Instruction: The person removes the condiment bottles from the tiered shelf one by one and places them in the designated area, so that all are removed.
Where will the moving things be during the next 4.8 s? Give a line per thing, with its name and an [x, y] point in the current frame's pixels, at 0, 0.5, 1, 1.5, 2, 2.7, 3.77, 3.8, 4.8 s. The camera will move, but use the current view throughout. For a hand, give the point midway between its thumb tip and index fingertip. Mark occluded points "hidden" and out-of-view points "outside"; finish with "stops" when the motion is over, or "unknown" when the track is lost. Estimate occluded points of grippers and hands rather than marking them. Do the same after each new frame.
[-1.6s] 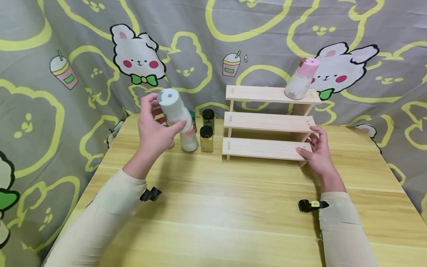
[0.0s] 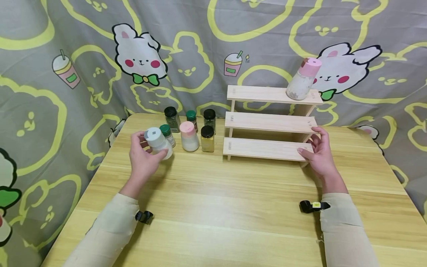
glass shaker with pale blue cap: [158, 143] [160, 149] stops
left hand: [155, 141] [157, 147] [155, 151] [155, 151] [155, 142] [161, 116] [208, 93] [210, 93] [269, 77]

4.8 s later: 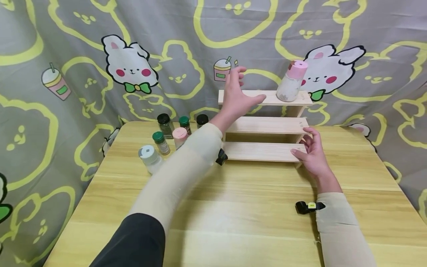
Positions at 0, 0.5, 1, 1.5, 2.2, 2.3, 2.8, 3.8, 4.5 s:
glass shaker with tall pink cap: [292, 82] [292, 82] [292, 82] [294, 80] [294, 71] [293, 68] [285, 59] [250, 65] [217, 80]
left hand: [257, 80] [272, 80] [288, 76] [297, 75] [297, 69] [296, 67] [286, 61] [253, 62] [217, 77]

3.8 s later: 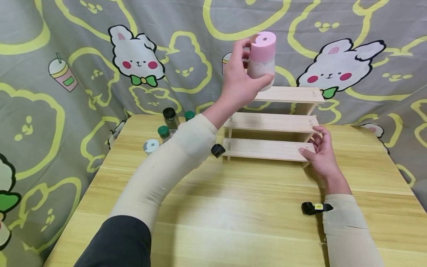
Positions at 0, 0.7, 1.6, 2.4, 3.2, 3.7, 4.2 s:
glass shaker with tall pink cap: [262, 59] [226, 74] [191, 111] [185, 146] [184, 154] [185, 156] hidden
left hand: [265, 56] [227, 71] [191, 109] [185, 144] [184, 152] [184, 154] unknown

